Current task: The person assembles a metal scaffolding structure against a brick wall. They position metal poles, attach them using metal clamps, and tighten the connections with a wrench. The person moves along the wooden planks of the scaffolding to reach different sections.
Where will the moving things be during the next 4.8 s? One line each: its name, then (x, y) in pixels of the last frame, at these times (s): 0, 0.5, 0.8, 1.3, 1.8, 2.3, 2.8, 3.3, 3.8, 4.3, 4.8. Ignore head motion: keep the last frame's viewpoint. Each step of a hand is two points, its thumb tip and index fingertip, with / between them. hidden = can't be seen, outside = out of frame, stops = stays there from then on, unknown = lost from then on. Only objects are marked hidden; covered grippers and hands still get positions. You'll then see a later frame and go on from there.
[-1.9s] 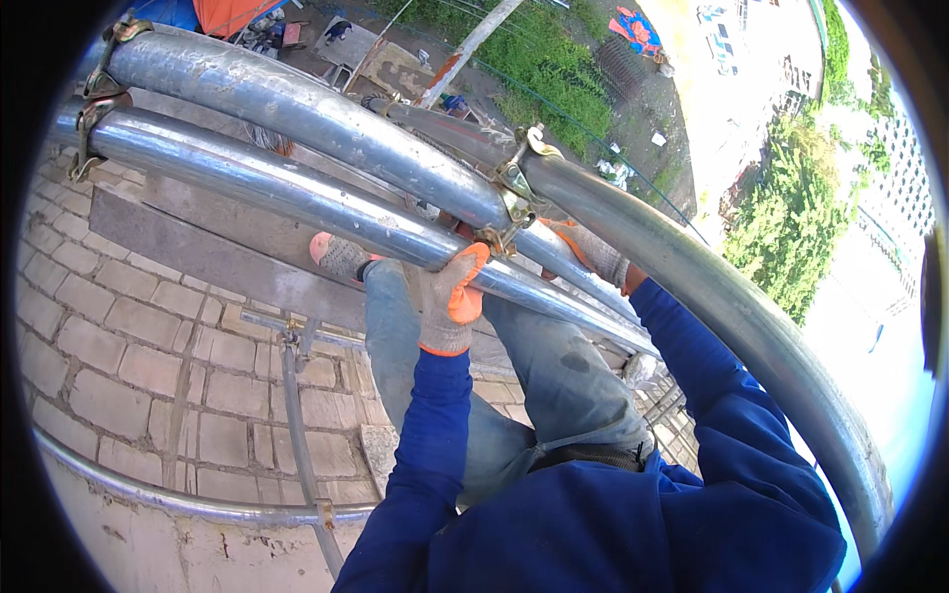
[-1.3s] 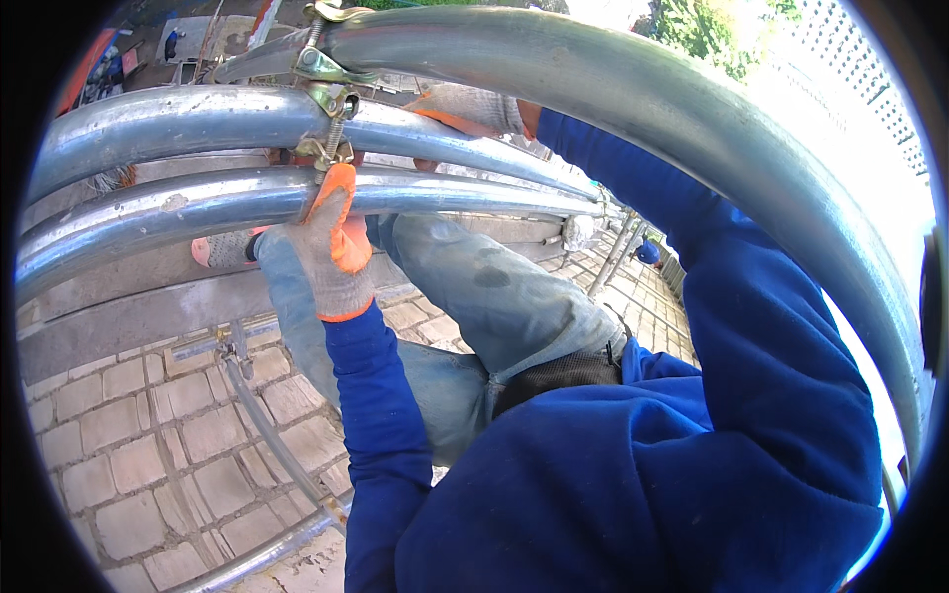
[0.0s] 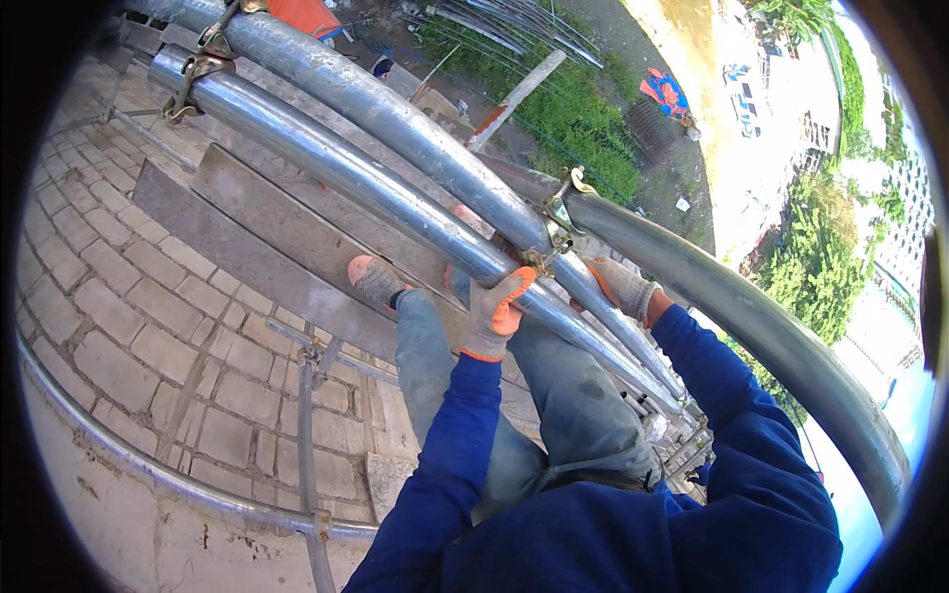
metal socket wrench: hidden hidden hidden hidden (625, 180) (577, 134) (593, 123) (598, 122) (673, 262) (542, 389) (566, 390)
left hand: (519, 280)/(512, 248) (513, 295)/(515, 278) (523, 280)/(512, 246) (503, 280)/(489, 255) (451, 273)/(417, 259) (532, 297)/(510, 272) (529, 284)/(507, 259) (430, 357)/(422, 341) (652, 398)/(648, 330) (839, 382)/(854, 346) (842, 374)/(853, 321)
right hand: (573, 271)/(568, 285) (584, 274)/(574, 279) (584, 266)/(580, 278) (588, 256)/(578, 253) (617, 210)/(591, 216) (571, 170)/(560, 184) (589, 158)/(586, 190) (582, 148)/(584, 179) (657, 268)/(639, 274) (537, 414)/(522, 419) (556, 412)/(541, 412)

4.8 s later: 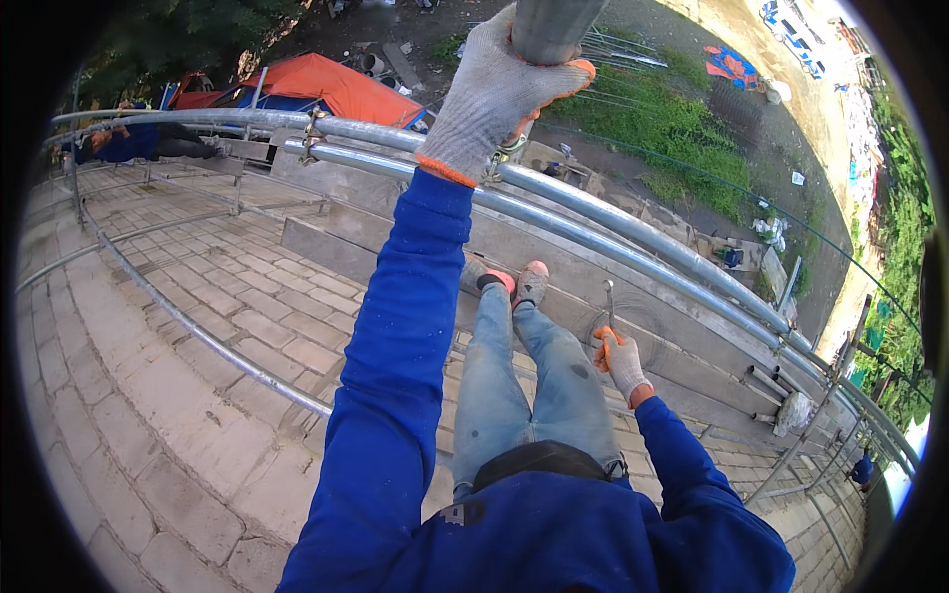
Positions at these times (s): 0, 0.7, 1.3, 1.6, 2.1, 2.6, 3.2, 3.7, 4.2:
metal socket wrench: (611, 310) (640, 167) (611, 148) (599, 160) (599, 157) (594, 158) (586, 176) (520, 226) (600, 224)
left hand: (592, 68)/(571, 42) (609, 54)/(587, 19) outside (603, 11)/outside (597, 19)/outside (589, 23)/outside (591, 45)/(596, 2) outside (571, 38)/(567, 19)
right hand: (604, 332)/(595, 337) (629, 201)/(621, 189) (612, 180)/(612, 168) (607, 187)/(607, 173) (604, 186)/(605, 171) (603, 186)/(604, 171) (576, 214)/(582, 205) (524, 252)/(523, 245) (583, 250)/(579, 228)

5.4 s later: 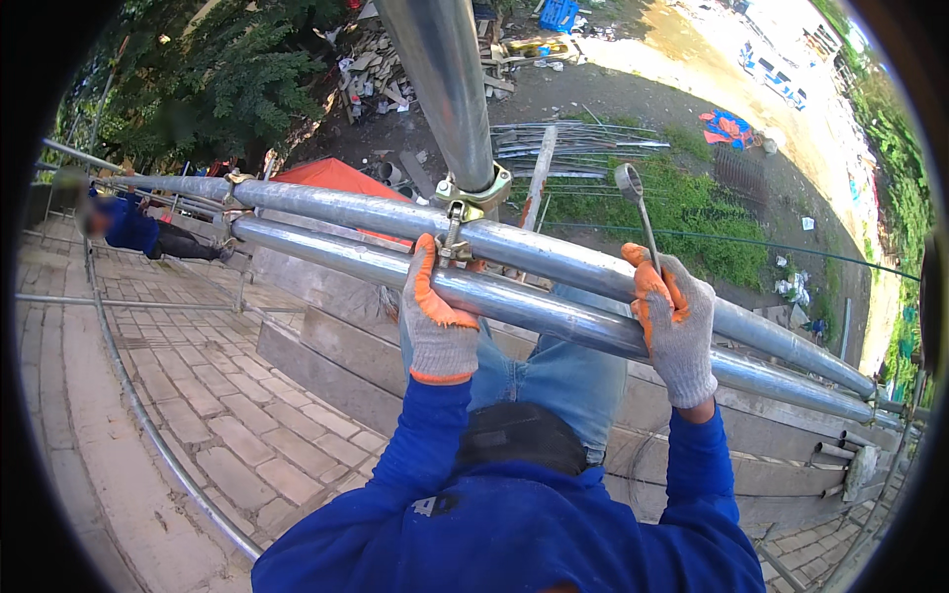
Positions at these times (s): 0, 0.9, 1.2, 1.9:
metal socket wrench: (647, 224) (622, 198) (568, 190) (553, 208)
left hand: (422, 245)/(429, 234) (509, 280)/(515, 275) (494, 293)/(503, 290) (510, 319)/(510, 341)
right hand: (643, 279)/(636, 259) (638, 188)/(640, 218) (584, 206)/(577, 196) (557, 216)/(532, 201)

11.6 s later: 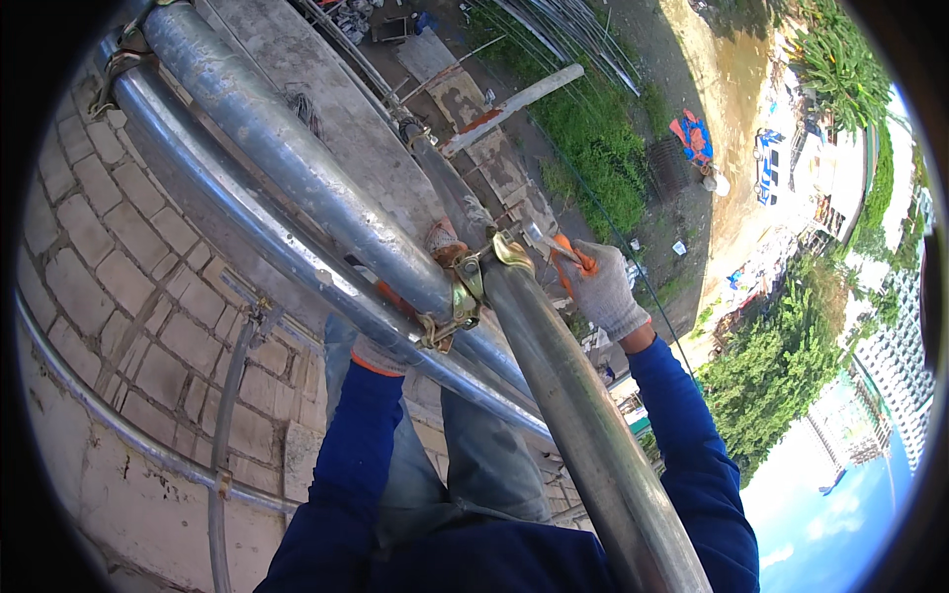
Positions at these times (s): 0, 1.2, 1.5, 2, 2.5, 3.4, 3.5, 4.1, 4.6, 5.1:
metal socket wrench: (558, 246) (539, 230) (560, 252) (555, 230) (509, 197) hidden hidden hidden hidden (557, 220)
right hand: (559, 252)/(570, 263) (532, 234)/(532, 234) (569, 277)/(585, 296) (569, 254)/(575, 259) (489, 193)/(495, 175) (492, 222)/(491, 203) (495, 218)/(492, 199) (550, 251)/(552, 249) (576, 279)/(580, 281) (569, 256)/(577, 261)

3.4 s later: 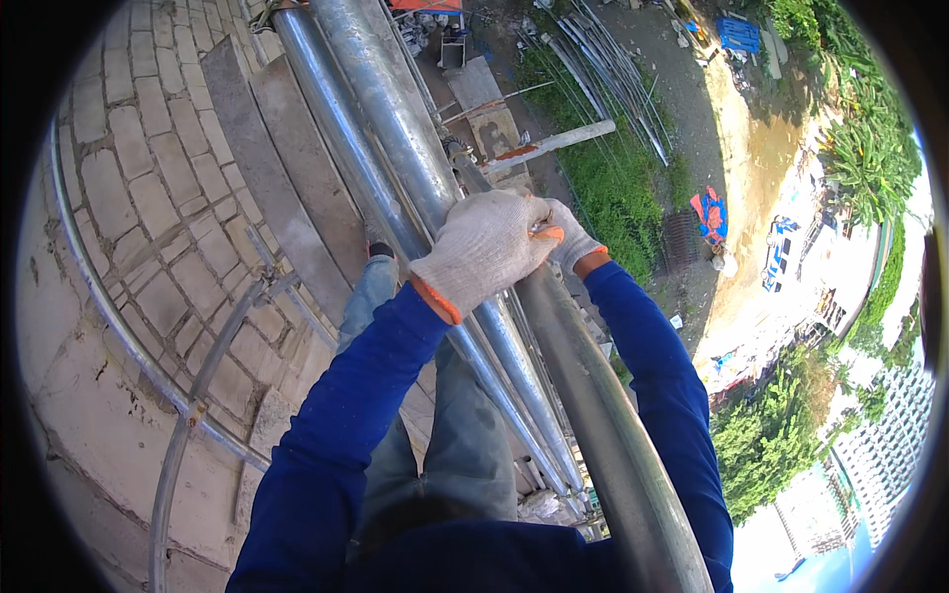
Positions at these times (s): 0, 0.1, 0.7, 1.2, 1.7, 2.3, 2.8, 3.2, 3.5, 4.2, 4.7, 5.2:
metal socket wrench: hidden hidden hidden hidden (567, 240) (549, 248) (596, 253) (637, 259) (586, 334) (489, 454) (424, 495) (460, 488)
left hand: (540, 237)/(532, 217) (553, 230)/(540, 216) (547, 217)/(540, 198) (552, 211)/(549, 203) (532, 205)/(546, 200) (540, 220)/(527, 212) (551, 212)/(539, 210) (673, 561)/(712, 472) outside/(726, 566) (733, 449)/(780, 421) (808, 347)/(812, 257) (708, 323)/(686, 186)
right hand: (513, 234)/(515, 220) (517, 231)/(517, 216) (555, 270)/(557, 271) (573, 291)/(576, 297) (571, 271)/(576, 279) (538, 255)/(539, 258) (570, 286)/(578, 294) (625, 309)/(617, 329) (578, 382)/(581, 390) (468, 463)/(455, 463) (417, 500)/(404, 491) (458, 485)/(451, 478)

